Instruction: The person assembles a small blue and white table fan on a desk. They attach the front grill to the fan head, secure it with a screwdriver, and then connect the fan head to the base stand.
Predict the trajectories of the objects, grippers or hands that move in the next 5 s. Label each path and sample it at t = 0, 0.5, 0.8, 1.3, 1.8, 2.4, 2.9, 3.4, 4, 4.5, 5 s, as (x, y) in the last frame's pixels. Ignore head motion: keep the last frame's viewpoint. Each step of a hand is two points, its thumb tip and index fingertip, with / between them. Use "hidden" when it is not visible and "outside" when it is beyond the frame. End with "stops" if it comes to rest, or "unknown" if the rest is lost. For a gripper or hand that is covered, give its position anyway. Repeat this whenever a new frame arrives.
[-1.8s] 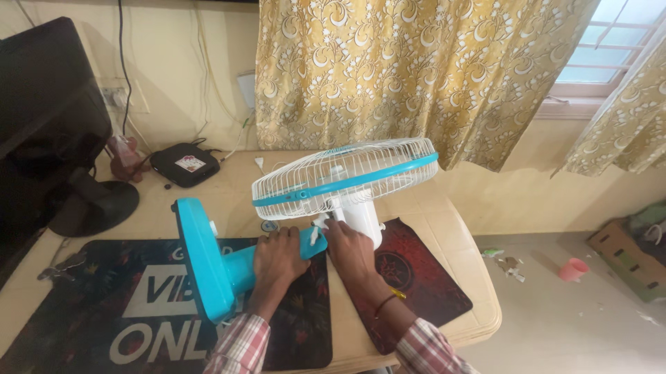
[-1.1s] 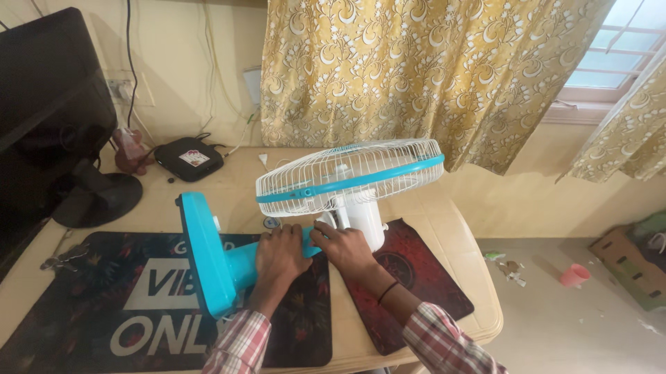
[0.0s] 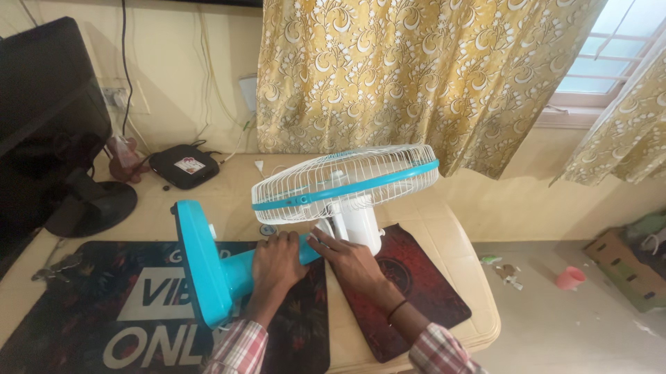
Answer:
right hand: (331, 258)/(310, 239) (330, 250)/(314, 243) (323, 249)/(314, 242) (309, 247)/(313, 242) (308, 249)/(319, 242) (304, 244)/(319, 242) (304, 241)/(318, 249) (310, 243)/(325, 240) (331, 243)/(303, 237) (326, 238)/(301, 238) (326, 241)/(302, 236)

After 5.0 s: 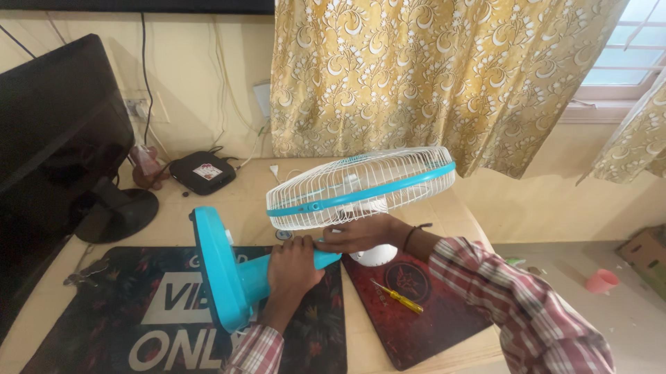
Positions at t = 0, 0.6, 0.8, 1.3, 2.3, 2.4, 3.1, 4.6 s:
left hand: (321, 268)/(307, 246) (319, 267)/(308, 246) (320, 266)/(306, 246) (320, 266)/(306, 248) (317, 250)/(306, 247) (317, 249)/(307, 249) (315, 247)/(305, 250) (320, 262)/(306, 249)
right hand: (340, 245)/(316, 241) (320, 246)/(334, 241) (319, 246)/(333, 248) (317, 245)/(331, 255) (319, 244)/(339, 257) stops

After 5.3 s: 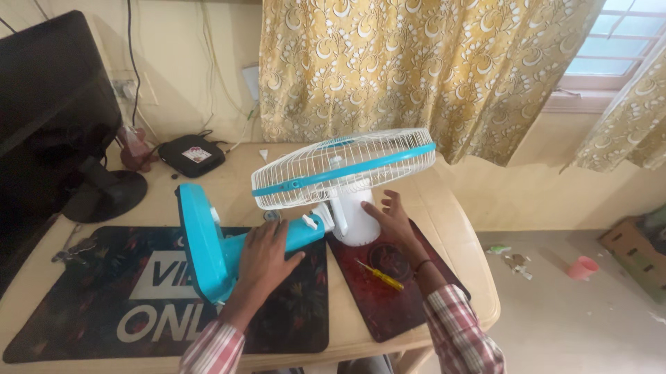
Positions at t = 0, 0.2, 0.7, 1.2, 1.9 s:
left hand: (303, 254)/(284, 219) (284, 259)/(268, 233) (165, 230)/(182, 235) (187, 233)/(209, 233) (226, 254)/(239, 237)
right hand: (365, 206)/(387, 193) (344, 210)/(371, 181) (339, 214)/(369, 181) (336, 213)/(360, 183) (389, 183)/(392, 178)

